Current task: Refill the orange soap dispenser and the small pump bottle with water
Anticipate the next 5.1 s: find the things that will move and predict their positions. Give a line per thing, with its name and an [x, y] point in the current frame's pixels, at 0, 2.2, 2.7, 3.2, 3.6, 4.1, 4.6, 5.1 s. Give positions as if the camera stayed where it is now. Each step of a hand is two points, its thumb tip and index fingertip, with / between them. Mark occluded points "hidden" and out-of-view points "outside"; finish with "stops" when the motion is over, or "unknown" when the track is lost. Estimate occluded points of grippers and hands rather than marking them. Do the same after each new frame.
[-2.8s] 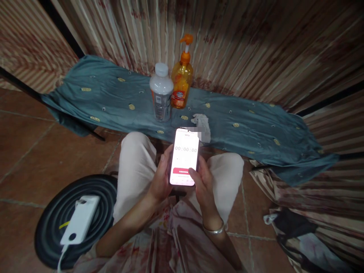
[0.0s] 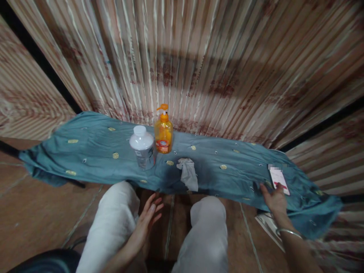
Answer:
orange soap bottle: [163, 136] [175, 143] [174, 146] [173, 151] [172, 153] [174, 155] [172, 156] [171, 157]
orange pump head with tube: [164, 114] [177, 127] [178, 131] [178, 132] [177, 133] [178, 135] [175, 136] [173, 137]
left hand: [153, 201]/[155, 195] [185, 152]/[167, 132] [184, 156]/[166, 133] [182, 161]/[163, 136] [181, 163]/[164, 138] [184, 165]/[166, 139] [182, 166]/[163, 140] [182, 167]/[162, 141]
right hand: [259, 179]/[274, 180] [170, 136]/[171, 130] [170, 142]/[177, 131] unknown

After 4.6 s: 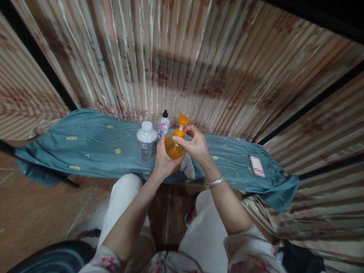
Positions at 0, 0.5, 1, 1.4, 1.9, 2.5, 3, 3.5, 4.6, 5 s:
orange soap bottle: [175, 147] [174, 148] [173, 148] [173, 148] [173, 148] [175, 148] [176, 149] [177, 148] [180, 140] [179, 137]
orange pump head with tube: [181, 128] [180, 129] [180, 128] [179, 129] [180, 129] [192, 112] [212, 99] [240, 80] [195, 138] [193, 144]
right hand: [171, 137]/[179, 133] [169, 137]/[177, 132] [169, 135]/[178, 131] [166, 138]/[180, 131] [167, 138]/[176, 128] [178, 120]/[181, 113] unknown

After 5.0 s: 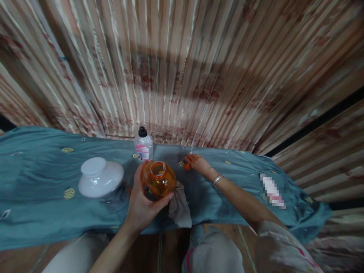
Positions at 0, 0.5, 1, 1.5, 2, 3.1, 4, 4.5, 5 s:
orange soap bottle: [160, 180] [156, 179] [158, 164] [156, 161] [156, 162] [142, 178] stops
large clear water bottle: [105, 184] [105, 184] [105, 184] [105, 184] [105, 184] [108, 182] [113, 179] [112, 179] [116, 178]
left hand: [170, 190]/[146, 163] [169, 188]/[146, 160] [171, 175]/[145, 148] [169, 170]/[138, 145] [168, 171]/[140, 145] [136, 184]/[81, 162] [131, 182]/[103, 164] stops
right hand: [190, 162]/[186, 162] [193, 163]/[187, 159] [194, 168]/[188, 157] [182, 188]/[179, 171] [179, 193]/[176, 177] [77, 165]/[113, 158] [91, 166]/[109, 160] [91, 162]/[105, 156] unknown

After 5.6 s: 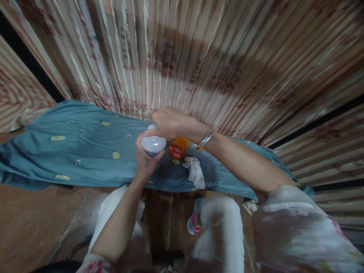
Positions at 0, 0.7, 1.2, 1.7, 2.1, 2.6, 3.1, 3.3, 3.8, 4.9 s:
large clear water bottle: [153, 146] [153, 145] [153, 145] [153, 145] [153, 143] [152, 143] [152, 143] [151, 143] [146, 144] [202, 184]
white bottle cap: [152, 127] [153, 127] [152, 128] [164, 123] [175, 119] [175, 167] [169, 163] stops
left hand: [163, 151]/[143, 134] [164, 150]/[143, 134] [163, 150]/[142, 134] [164, 151]/[142, 134] [164, 151]/[142, 134] [163, 150]/[141, 134] [164, 150]/[141, 134] [164, 151]/[140, 134] [158, 151]/[136, 133] [205, 194]/[188, 158]

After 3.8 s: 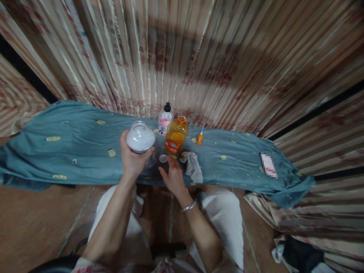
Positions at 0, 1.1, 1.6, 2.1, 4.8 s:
large clear water bottle: [141, 140] [200, 180] [211, 184] [219, 184] [208, 152]
left hand: [154, 147]/[129, 130] [199, 187]/[182, 152] unknown
right hand: [161, 167]/[164, 155] [185, 193]/[192, 177] [198, 193]/[203, 187] [206, 190]/[209, 185] [196, 156]/[208, 153]

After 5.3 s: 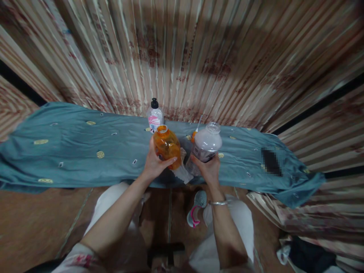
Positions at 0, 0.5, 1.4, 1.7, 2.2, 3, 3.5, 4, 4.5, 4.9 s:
orange soap bottle: [167, 147] [180, 148] [184, 150] [182, 150] [186, 147] [187, 149] [189, 151] [192, 152] stops
large clear water bottle: [205, 147] [210, 162] [216, 165] [213, 166] [212, 165] [216, 160] [220, 162] [226, 164] [227, 164] [230, 165]
left hand: [175, 158]/[158, 135] [187, 161]/[171, 134] [184, 162]/[174, 138] [187, 164]/[178, 143] [187, 159]/[181, 140] [188, 162]/[185, 139] [189, 164]/[187, 140] [190, 165]/[189, 141] stops
right hand: [190, 155]/[203, 148] [195, 171]/[206, 161] [204, 176]/[215, 165] [203, 177]/[213, 167] [202, 177]/[212, 165] [210, 175]/[217, 157] [216, 177]/[221, 158] [224, 180]/[226, 159] [225, 180]/[226, 162] [228, 180]/[231, 163]

